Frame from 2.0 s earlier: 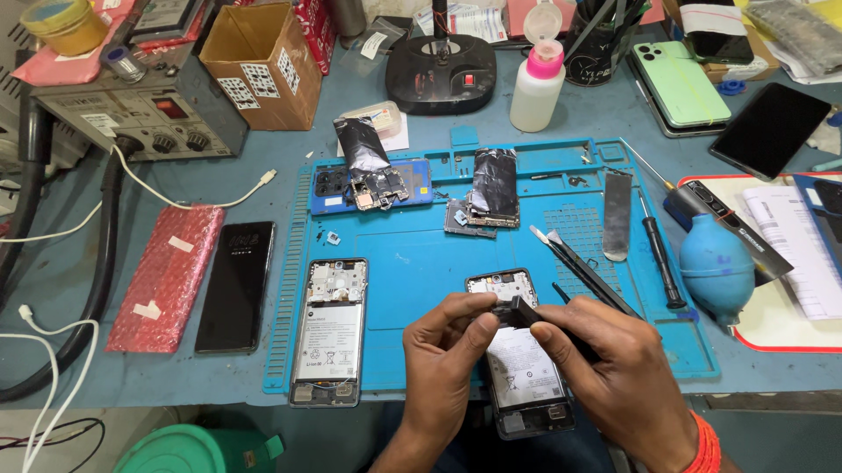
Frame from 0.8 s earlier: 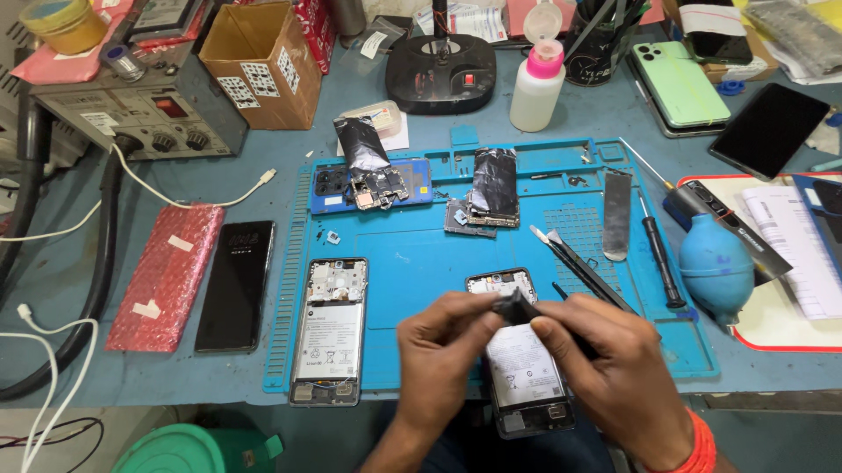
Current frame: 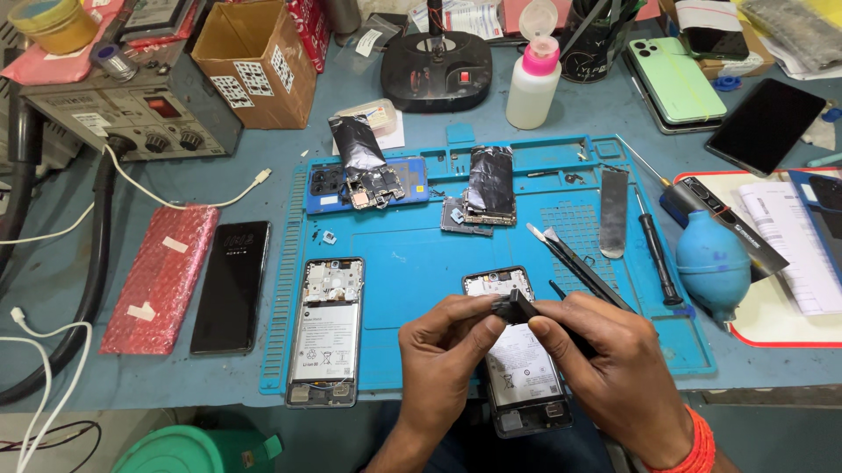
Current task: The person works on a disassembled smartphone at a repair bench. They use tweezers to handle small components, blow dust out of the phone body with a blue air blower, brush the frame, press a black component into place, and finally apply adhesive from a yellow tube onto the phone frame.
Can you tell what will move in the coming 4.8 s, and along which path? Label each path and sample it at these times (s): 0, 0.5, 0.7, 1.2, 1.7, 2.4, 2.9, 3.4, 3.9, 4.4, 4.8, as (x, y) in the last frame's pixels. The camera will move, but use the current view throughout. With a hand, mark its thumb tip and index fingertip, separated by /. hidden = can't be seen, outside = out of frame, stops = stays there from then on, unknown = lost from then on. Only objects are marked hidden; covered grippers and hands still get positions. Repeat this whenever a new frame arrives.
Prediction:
black cleaning brush: (553, 326) (553, 325) (552, 327) (583, 323) (610, 328) (604, 338) (603, 339) (607, 339) (607, 347) (605, 339) (602, 335)
small black phone component: (500, 307) (504, 308) (497, 308) (492, 305) (508, 324) (524, 330) stops
left hand: (498, 324)/(499, 301) (500, 323)/(500, 302) (494, 322)/(495, 301) (484, 313)/(489, 292) (501, 332)/(504, 312) (517, 345)/(514, 319) (526, 353)/(523, 332) (502, 332)/(524, 321) (514, 348)/(506, 319) (515, 350)/(496, 305) (515, 345)/(504, 309)
right hand: (534, 323)/(531, 304) (535, 324)/(533, 305) (535, 327)/(531, 310) (564, 321)/(564, 307) (549, 345)/(559, 312) (536, 344)/(543, 324) (538, 346)/(544, 333) (542, 345)/(547, 335) (536, 348)/(541, 327) (536, 351)/(549, 339) (536, 351)/(552, 351)

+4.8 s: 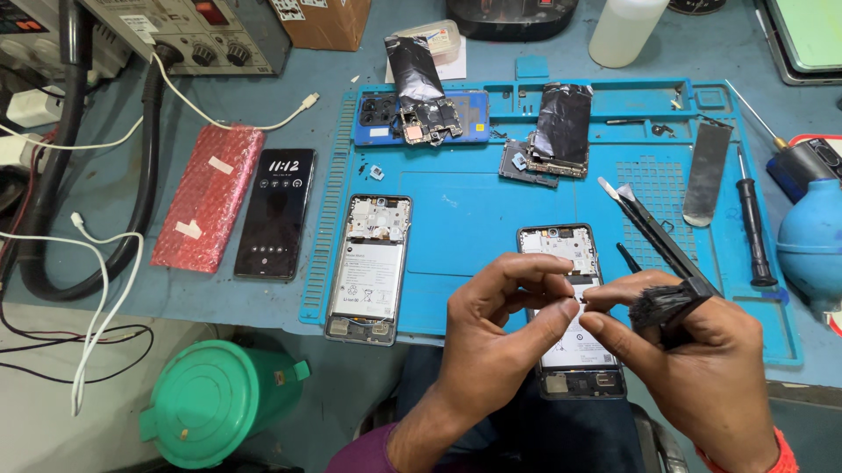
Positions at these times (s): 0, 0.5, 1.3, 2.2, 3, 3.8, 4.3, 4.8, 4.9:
black cleaning brush: (674, 311) (694, 291) (644, 273) (675, 248) (723, 241) (722, 242) (706, 237) (693, 242) (692, 239)
small black phone component: (580, 301) (560, 294) (487, 281) (493, 277) (490, 268) (499, 247) (506, 258) stops
left hand: (572, 309)/(566, 269) (552, 288)/(547, 261) (474, 273)/(491, 248) (486, 282)/(500, 245) (487, 277)/(499, 243) (495, 257)/(497, 233) (500, 263)/(503, 244) stops
right hand: (591, 319)/(610, 321) (623, 309)/(657, 306) (636, 291)/(633, 223) (678, 263)/(674, 214) (723, 257)/(729, 217) (722, 262)/(738, 216) (702, 251)/(711, 208) (689, 253)/(693, 210) (688, 253)/(693, 210)

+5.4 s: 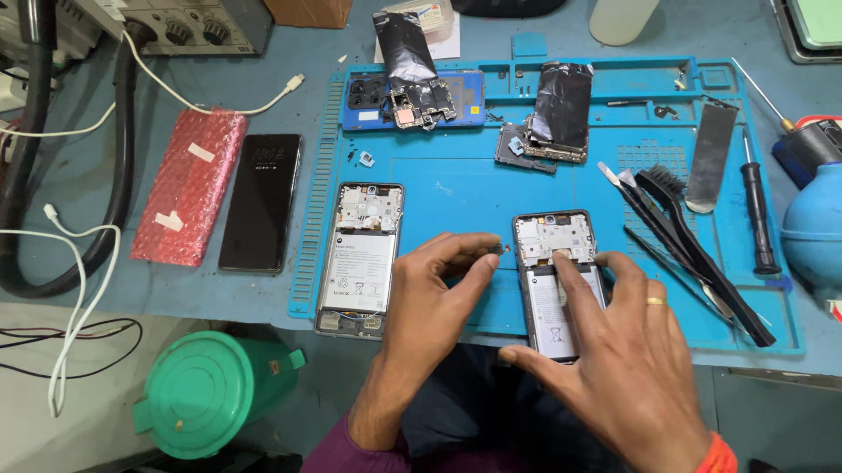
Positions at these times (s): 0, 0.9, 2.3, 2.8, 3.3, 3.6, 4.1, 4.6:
small black phone component: (500, 250) (490, 245) (488, 247) (492, 247) (517, 263) (525, 275) (542, 277) (560, 286)
opened smartphone with dark frame and exposed battery: (566, 294) (652, 207) (637, 90) (612, 111) stops
left hand: (493, 259)/(494, 237) (482, 254)/(484, 234) (481, 255)/(485, 237) (483, 256)/(487, 238) (506, 273)/(507, 259) (508, 281)/(516, 272) (419, 260)/(396, 228) (403, 272)/(349, 191)
right hand: (518, 348)/(566, 253) (740, 199)/(608, 183) (635, 142)/(632, 69) (617, 159)/(597, 100) (544, 277)/(535, 243) (532, 290)/(524, 275) (553, 285)/(547, 269) (578, 294)/(566, 279)

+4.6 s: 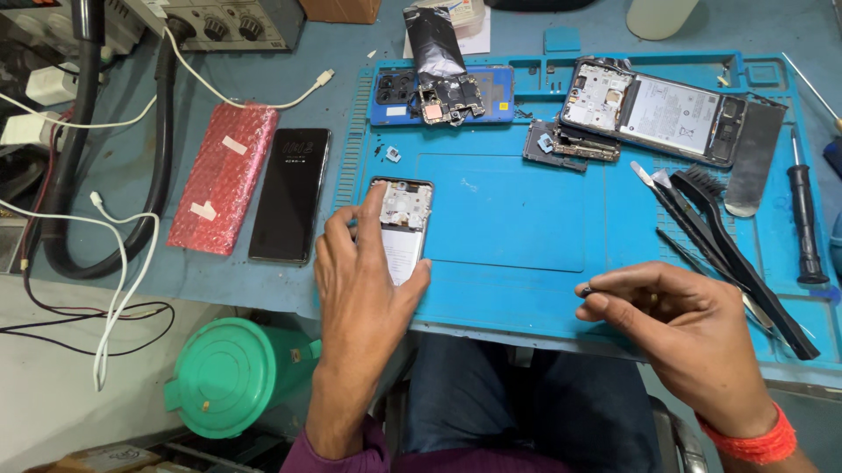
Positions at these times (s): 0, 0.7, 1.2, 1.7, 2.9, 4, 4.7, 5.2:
small black phone component: (585, 290) (610, 277) (612, 275) (627, 273) (622, 263) (614, 276) (589, 228) (567, 222)
opened smartphone with blue frame and exposed battery: (392, 252) (495, 280) (517, 287) (528, 273) (541, 285) (535, 295) stops
left hand: (425, 269)/(374, 186) (459, 283)/(505, 218) (469, 273)/(530, 233) (541, 321)/(492, 219) (572, 321)/(548, 229) (508, 386)/(535, 286) (529, 378)/(546, 299) (524, 381)/(544, 298)
right hand: (603, 299)/(592, 283) (626, 286)/(614, 263) (628, 285)/(617, 261) (640, 282)/(634, 257) (636, 277)/(634, 259) (613, 286)/(621, 271) (601, 241)/(605, 223) (573, 236)/(580, 220)

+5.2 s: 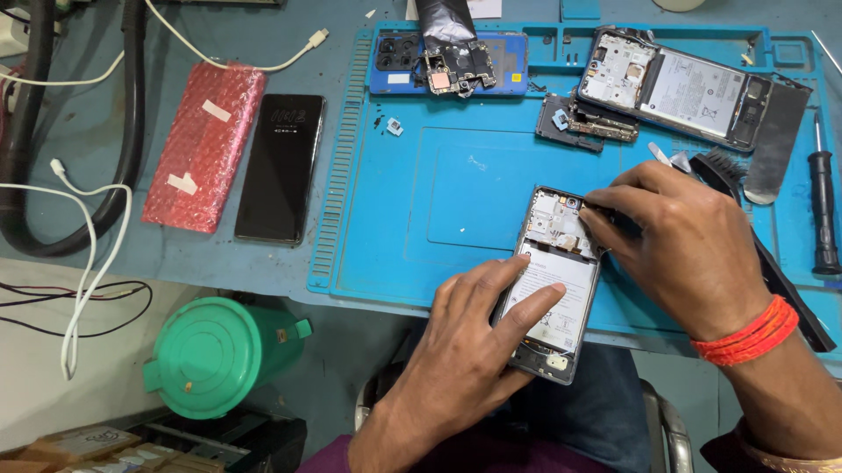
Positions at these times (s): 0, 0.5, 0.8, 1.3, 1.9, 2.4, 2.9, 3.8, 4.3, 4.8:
black tweezers: (704, 230) (704, 230) (704, 230) (704, 230) (704, 230) (704, 230) (704, 230) (738, 199) (727, 200) (707, 192)
left hand: (529, 369)/(559, 285) (537, 366)/(559, 285) (534, 367)/(560, 287) (529, 367)/(559, 285) (529, 369)/(560, 288) (523, 367)/(555, 286) (541, 305)/(560, 240) (575, 249)/(573, 208) (572, 248)/(572, 207) (562, 237)/(566, 206)
right hand: (585, 220)/(593, 203) (586, 221)/(596, 204) (586, 221)/(598, 205) (600, 218)/(601, 202) (607, 232)/(593, 210) (657, 225)/(627, 200) (720, 226)/(719, 199) (703, 214)/(721, 202) (633, 215)/(646, 203) (619, 210)/(638, 199)

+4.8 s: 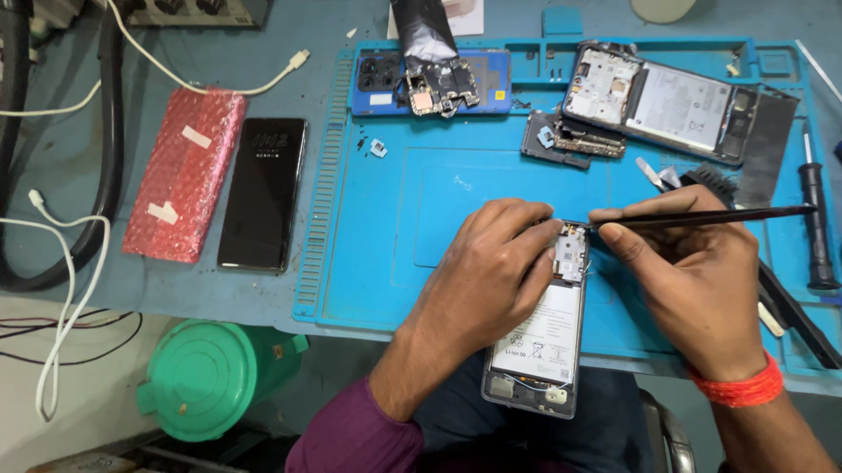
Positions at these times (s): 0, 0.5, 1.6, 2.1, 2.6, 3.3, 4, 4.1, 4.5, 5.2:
right hand: (610, 229)/(628, 218) (602, 229)/(619, 219) (600, 233)/(616, 222) (600, 233)/(615, 222) (603, 232)/(618, 224) (598, 230)/(613, 221) (603, 227)/(627, 216) (605, 225)/(631, 215) (600, 230)/(620, 219) (598, 232)/(611, 224)

